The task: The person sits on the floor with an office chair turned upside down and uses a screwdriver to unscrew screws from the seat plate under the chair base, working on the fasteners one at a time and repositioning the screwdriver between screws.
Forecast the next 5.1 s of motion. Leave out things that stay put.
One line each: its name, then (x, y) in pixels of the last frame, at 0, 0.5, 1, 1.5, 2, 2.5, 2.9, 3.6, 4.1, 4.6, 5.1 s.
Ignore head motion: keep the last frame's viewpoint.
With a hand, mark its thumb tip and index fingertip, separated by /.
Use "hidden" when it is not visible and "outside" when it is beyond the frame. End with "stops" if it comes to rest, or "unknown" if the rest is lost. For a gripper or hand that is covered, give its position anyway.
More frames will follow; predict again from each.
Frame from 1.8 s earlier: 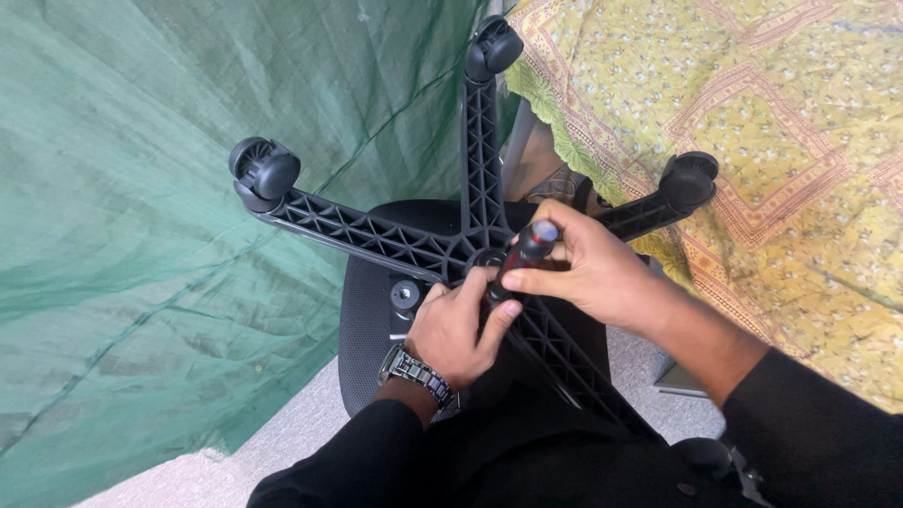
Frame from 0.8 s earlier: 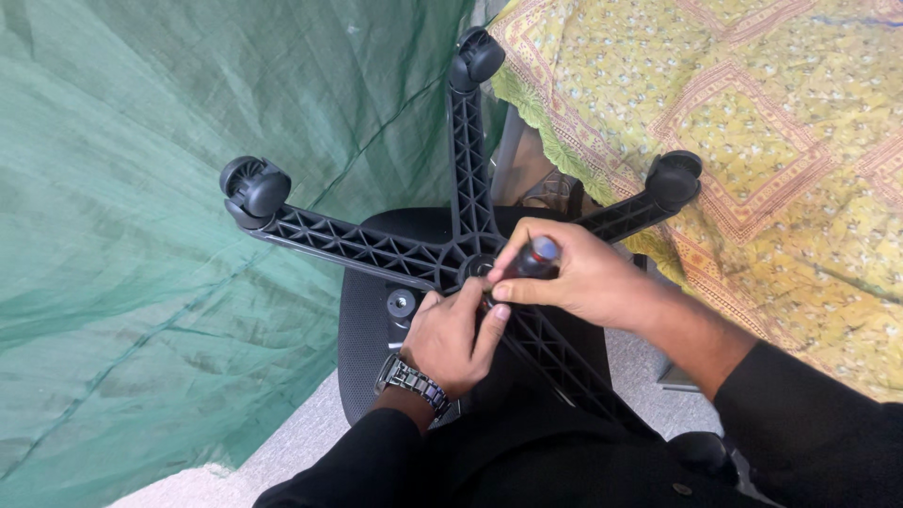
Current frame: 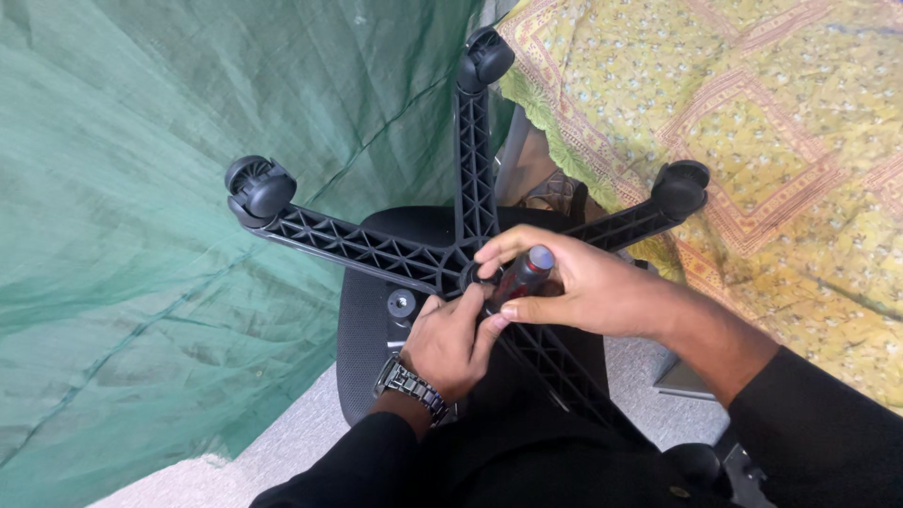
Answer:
right hand: (512, 315)/(492, 269) (514, 317)/(495, 292) (506, 326)/(498, 294) (511, 314)/(530, 279) (502, 309)/(523, 274) (500, 311)/(501, 272) (503, 314)/(505, 275) (491, 313)/(497, 279) (485, 299)/(494, 271) (491, 298)/(511, 271) (488, 298)/(508, 268)

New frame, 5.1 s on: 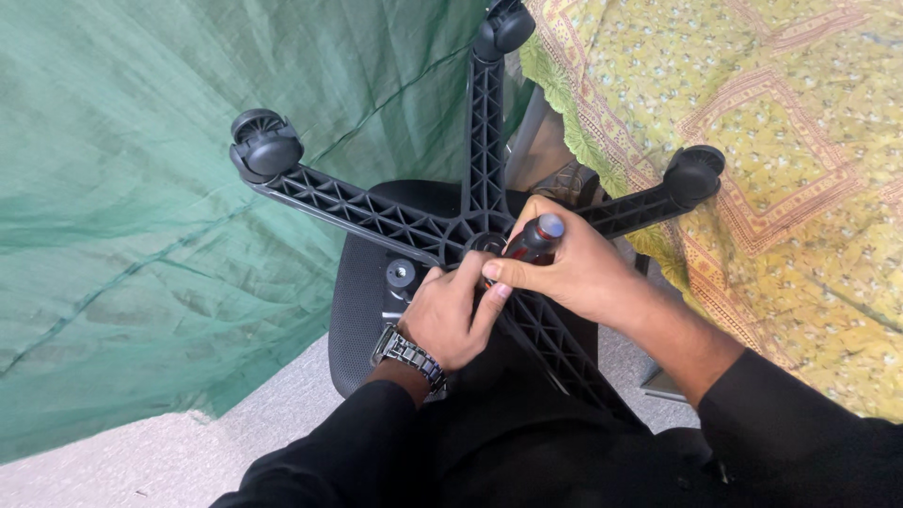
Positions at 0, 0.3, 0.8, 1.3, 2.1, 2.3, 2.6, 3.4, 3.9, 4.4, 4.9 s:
right hand: (491, 270)/(514, 244) (498, 282)/(497, 256) (496, 270)/(498, 244) (500, 267)/(528, 249) (508, 277)/(504, 254) (501, 274)/(505, 242) (500, 270)/(527, 240) (497, 271)/(524, 247) (500, 282)/(514, 260) (501, 286)/(499, 249) (515, 273)/(507, 235)

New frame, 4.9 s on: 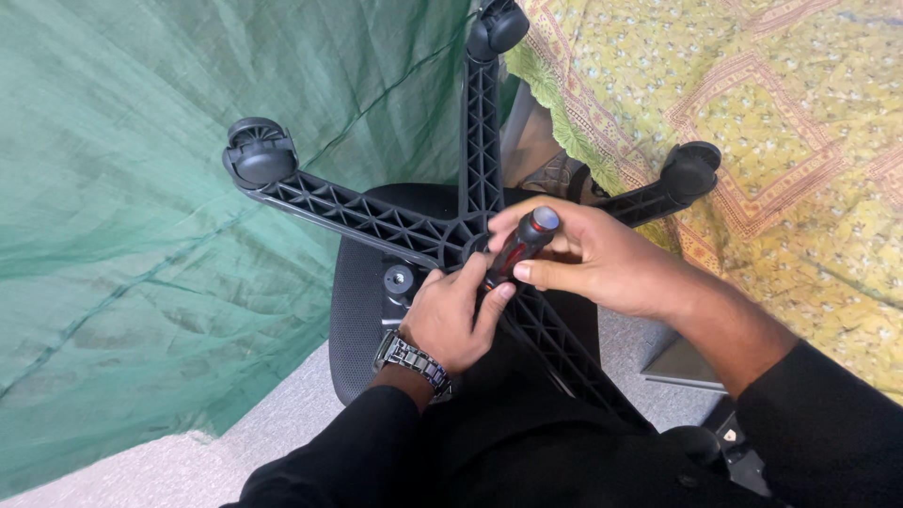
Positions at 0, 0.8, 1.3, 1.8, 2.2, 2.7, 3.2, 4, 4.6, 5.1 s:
right hand: (512, 273)/(502, 234) (511, 282)/(498, 246) (511, 275)/(494, 248) (514, 278)/(509, 251) (520, 283)/(512, 259) (514, 278)/(507, 253) (525, 278)/(514, 248) (514, 282)/(501, 237) (526, 264)/(504, 229) (520, 270)/(506, 245)

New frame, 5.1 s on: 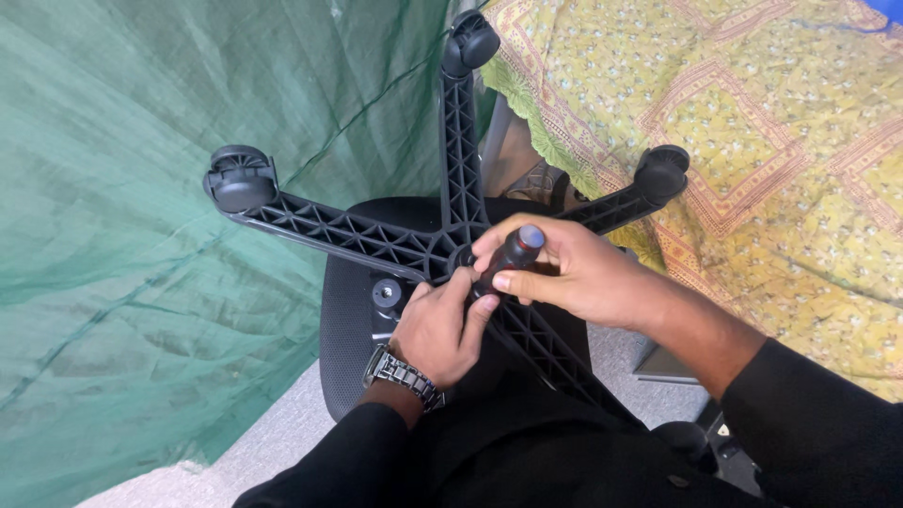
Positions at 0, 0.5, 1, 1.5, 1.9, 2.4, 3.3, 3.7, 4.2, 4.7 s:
black and red screwdriver: (508, 261) (509, 262) (506, 257) (504, 257) (503, 256) (509, 250) (495, 282) (492, 272) (484, 293) (486, 298)
left hand: (494, 298)/(481, 284) (494, 299)/(486, 277) (489, 298)/(485, 281) (488, 296)/(482, 279) (484, 291)/(481, 274) (481, 283)/(481, 268) (442, 388)/(433, 359) (446, 388)/(434, 353) (453, 375)/(438, 354) (461, 356)/(444, 339)
right hand: (498, 282)/(484, 258) (497, 285)/(484, 266) (503, 282)/(488, 257) (499, 286)/(487, 261) (494, 282)/(480, 244) (490, 281)/(481, 250) (498, 271)/(486, 261) (501, 260)/(489, 251) (469, 316)/(471, 290) (460, 320)/(473, 305)

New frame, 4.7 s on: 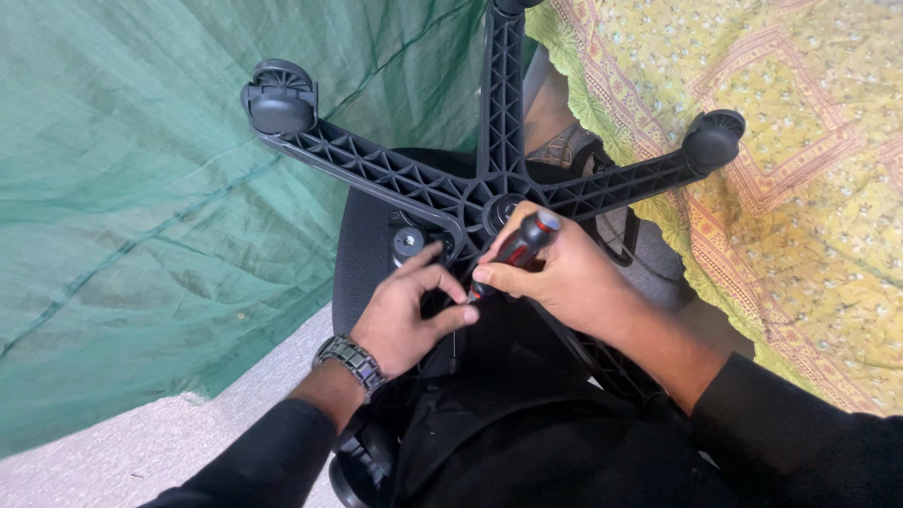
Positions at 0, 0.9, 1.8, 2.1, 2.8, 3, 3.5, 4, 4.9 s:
black and red screwdriver: (511, 254) (485, 246) (491, 251) (497, 249) (491, 248) (489, 249) (486, 247) (492, 249) (495, 255)
left hand: (476, 312)/(461, 293) (473, 292)/(478, 276) (477, 299)/(456, 284) (477, 300)/(457, 276) (484, 306)/(466, 271) (479, 296)/(465, 278) (476, 295)/(455, 281) (486, 299)/(470, 270) (483, 303)/(468, 281)
right hand: (481, 274)/(496, 260) (492, 267)/(475, 238) (495, 275)/(472, 251) (475, 268)/(481, 250) (475, 268)/(472, 243) (488, 279)/(474, 247) (483, 277)/(468, 248) (476, 271)/(487, 236) (470, 276)/(487, 246)

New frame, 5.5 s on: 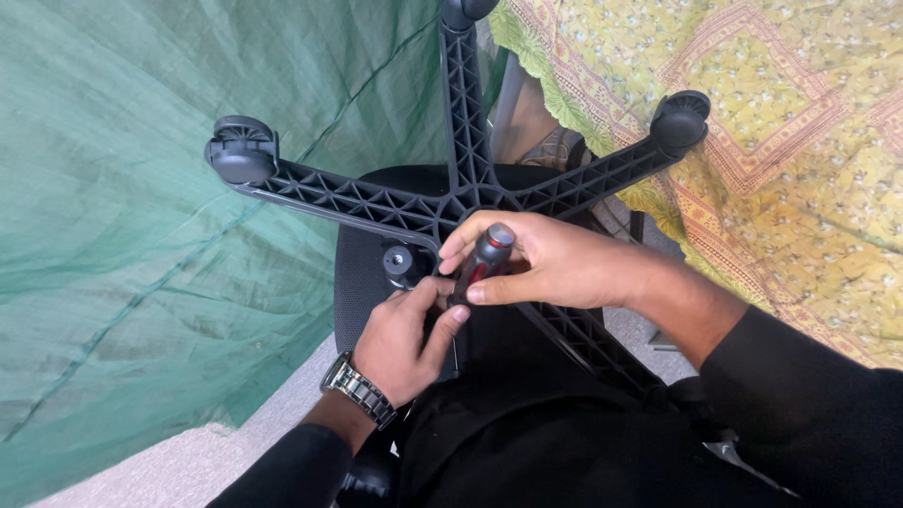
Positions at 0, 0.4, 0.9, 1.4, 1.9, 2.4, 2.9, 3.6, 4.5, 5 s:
black and red screwdriver: (478, 267) (478, 266) (468, 264) stops
right hand: (471, 298)/(452, 271) (456, 305)/(455, 275) (468, 299)/(454, 267) (471, 293)/(446, 254) (461, 295)/(449, 269) (444, 294)/(456, 259) (446, 295)/(455, 258) (452, 297)/(441, 272) (466, 291)/(448, 264) (463, 287)/(448, 262)

